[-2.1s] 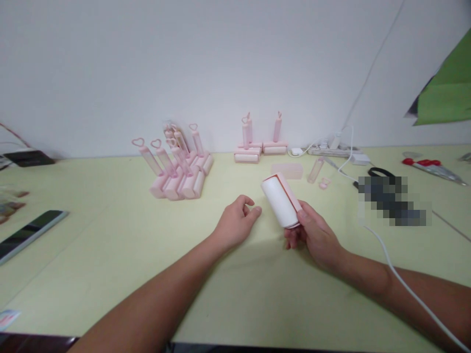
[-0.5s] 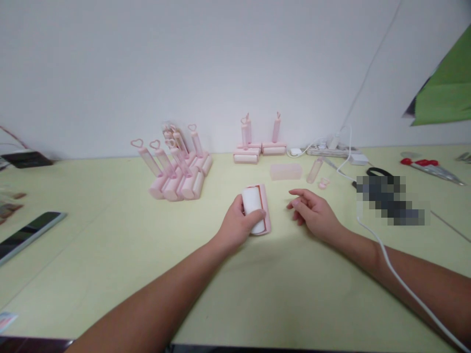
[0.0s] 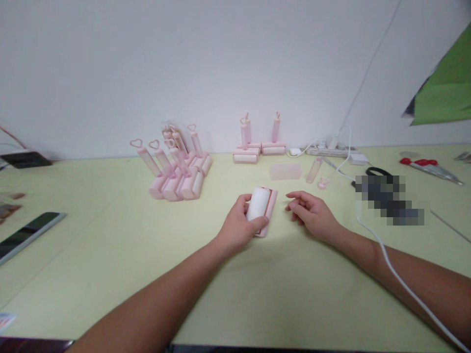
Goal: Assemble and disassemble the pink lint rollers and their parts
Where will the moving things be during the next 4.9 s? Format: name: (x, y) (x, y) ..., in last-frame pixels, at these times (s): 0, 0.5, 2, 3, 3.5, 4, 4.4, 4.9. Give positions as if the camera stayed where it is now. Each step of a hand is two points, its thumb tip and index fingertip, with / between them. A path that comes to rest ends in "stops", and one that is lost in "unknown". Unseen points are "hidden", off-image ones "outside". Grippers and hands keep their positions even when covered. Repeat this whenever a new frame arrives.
pink lint roller head with white roll: (261, 209) (264, 208) (252, 204) (239, 201) (242, 204) (245, 205) stops
clear pink handle tube: (313, 172) (313, 172) (313, 172) (254, 209) (260, 210) (261, 211) (262, 211) (265, 215)
left hand: (268, 220)/(258, 200) (260, 222)/(258, 198) (251, 211)/(244, 200) (240, 208)/(249, 199) (247, 215)/(251, 197) (251, 217)/(253, 198) (253, 218)/(257, 201) (252, 218)/(253, 200)
right hand: (290, 205)/(287, 199) (308, 188)/(305, 184) (312, 170)/(319, 166) (261, 215)/(255, 209) (262, 216)/(256, 209) (262, 218)/(261, 211) (261, 220)/(261, 214) (258, 218)/(264, 224)

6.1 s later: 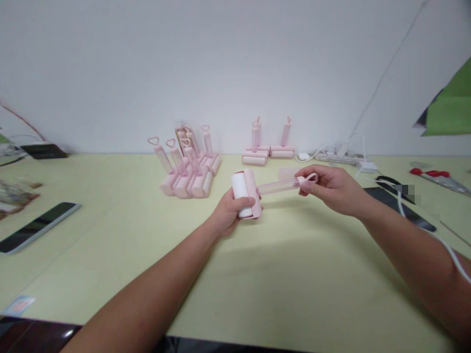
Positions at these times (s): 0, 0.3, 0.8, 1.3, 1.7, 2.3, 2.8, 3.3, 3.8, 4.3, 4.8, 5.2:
pink lint roller head with white roll: (246, 195) (244, 196) (245, 197) (247, 199) (247, 199) (245, 195) (244, 189) (251, 173) (274, 196) (269, 205) stops
clear pink handle tube: (278, 186) (276, 188) (279, 188) (281, 190) (281, 190) (277, 188) (273, 198) (257, 210) (251, 224) (242, 230) (238, 229) (238, 229)
pink heart-shaped handle cap: (307, 179) (305, 182) (310, 181) (311, 184) (311, 183) (303, 183) (292, 205) (261, 235) (239, 242) (227, 240) (223, 240) (223, 240)
translucent pink roller cover: (291, 173) (291, 173) (291, 173) (291, 173) (291, 173) (291, 173) (291, 173) (291, 173) (295, 179) (287, 182) (278, 192) (278, 190)
left hand: (257, 200)/(257, 193) (258, 196)/(256, 192) (260, 198)/(258, 193) (263, 201)/(260, 195) (263, 201)/(260, 195) (262, 197)/(256, 191) (235, 179)/(252, 182) (254, 188)/(258, 190) (267, 205)/(267, 208) (264, 211)/(262, 218) (261, 207)/(259, 217) (262, 208)/(259, 217)
right hand: (300, 186)/(295, 182) (298, 187)/(293, 182) (307, 180)/(295, 181) (309, 182)/(296, 182) (307, 181)/(296, 182) (299, 180)/(291, 182) (285, 202)/(281, 205) (272, 214)/(269, 213) (301, 186)/(302, 173) (292, 193)/(288, 185) (283, 202)/(274, 199) (283, 200)/(277, 198)

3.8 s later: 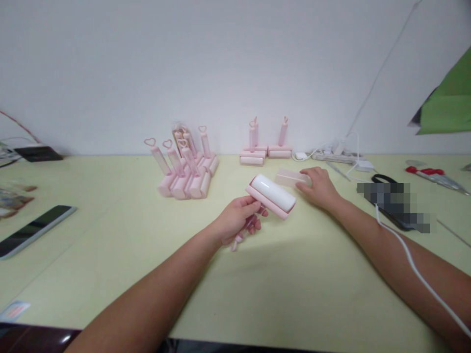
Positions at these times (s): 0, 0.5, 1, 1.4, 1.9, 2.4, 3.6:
pink lint roller head with white roll: (271, 196) (266, 205) (263, 202) (263, 203) (264, 205) (265, 207) (282, 192)
clear pink handle tube: (249, 224) (239, 230) (235, 230) (235, 229) (236, 231) (238, 233) (286, 168)
pink heart-shaped handle cap: (236, 242) (224, 241) (220, 241) (220, 241) (221, 241) (224, 244) (291, 149)
translucent pink roller cover: (292, 178) (283, 182) (275, 191) (275, 190) (271, 198) (269, 203) (281, 197)
left hand: (264, 204)/(264, 208) (261, 211)/(260, 218) (258, 207)/(256, 217) (259, 208)/(256, 217) (261, 210)/(258, 216) (263, 211)/(259, 220) (267, 215)/(267, 216)
right hand: (298, 185)/(299, 172) (289, 192)/(285, 184) (280, 202)/(271, 199) (280, 200)/(274, 197) (276, 209)/(269, 194) (272, 218)/(263, 194) (293, 192)/(287, 186)

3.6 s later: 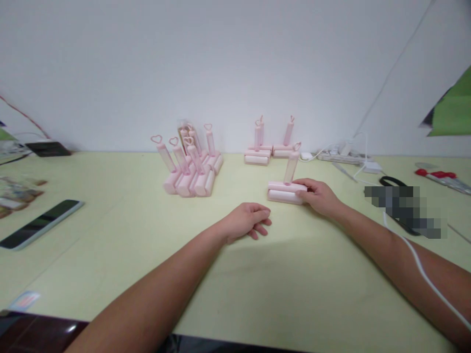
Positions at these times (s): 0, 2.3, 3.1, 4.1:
pink lint roller head with white roll: (287, 192) (284, 157) stops
clear pink handle tube: (291, 168) (288, 140) stops
pink heart-shaped handle cap: (297, 148) (291, 123) stops
translucent pink roller cover: (286, 197) (284, 161) stops
right hand: (298, 193)/(292, 185) (264, 174)/(269, 158) (249, 171)/(251, 162) (264, 166)/(266, 158)

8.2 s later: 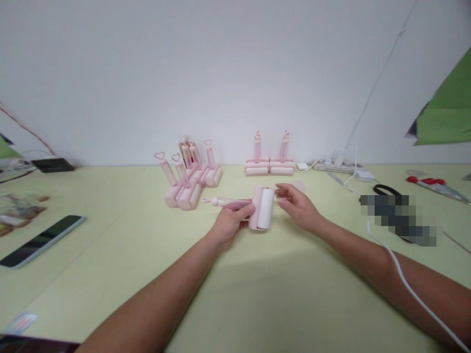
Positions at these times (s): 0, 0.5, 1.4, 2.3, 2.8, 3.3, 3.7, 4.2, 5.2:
pink lint roller frame with heart handle: (243, 206) (270, 207) (269, 232) (260, 230) (256, 229) (259, 227) (209, 233) (204, 231) (240, 238)
white adhesive roll: (266, 209) (292, 213) (277, 239) (271, 242) (269, 242) (267, 238) (277, 210) (276, 213) (273, 217)
small pink roll end plug: hidden hidden hidden hidden hidden (267, 230) (276, 192) (262, 205) (255, 216)
left hand: (256, 207)/(258, 204) (240, 193)/(239, 195) (282, 238)/(271, 231) (267, 230)/(259, 237) (268, 225)/(256, 235) (264, 217)/(249, 230) (261, 227)/(253, 231) (249, 225)/(247, 226) (258, 219)/(258, 214)
right hand: (277, 201)/(275, 187) (288, 204)/(287, 199) (269, 248)/(264, 227) (261, 254)/(260, 240) (261, 256)/(259, 237) (263, 252)/(260, 234) (272, 223)/(271, 212) (275, 224)/(272, 203) (278, 226)/(275, 203)

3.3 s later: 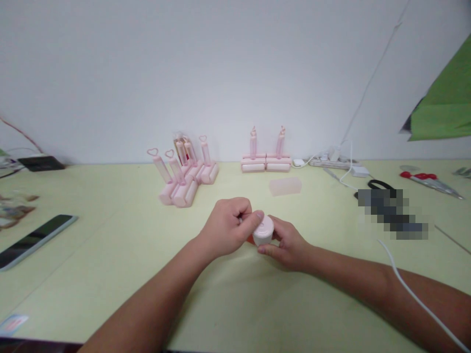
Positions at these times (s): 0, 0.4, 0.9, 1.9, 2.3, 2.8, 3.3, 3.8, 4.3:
pink lint roller frame with heart handle: (254, 224) (204, 230) (199, 229) (236, 235) stops
white adhesive roll: (263, 234) (273, 206) (272, 209) (269, 213) (269, 213) (263, 211) (262, 216) stops
small pink roll end plug: (263, 227) (272, 189) (258, 202) (251, 213) (250, 213) (242, 208) stops
left hand: (260, 213)/(245, 226) (257, 223)/(249, 228) (245, 222)/(244, 223) (254, 216)/(254, 211) (251, 218)/(253, 211) (244, 207)/(245, 201) stops
right hand: (259, 249)/(256, 231) (268, 219)/(267, 209) (271, 221)/(268, 199) (274, 223)/(271, 199) (274, 223)/(272, 202) (283, 219)/(271, 205) (280, 220)/(269, 209) stops

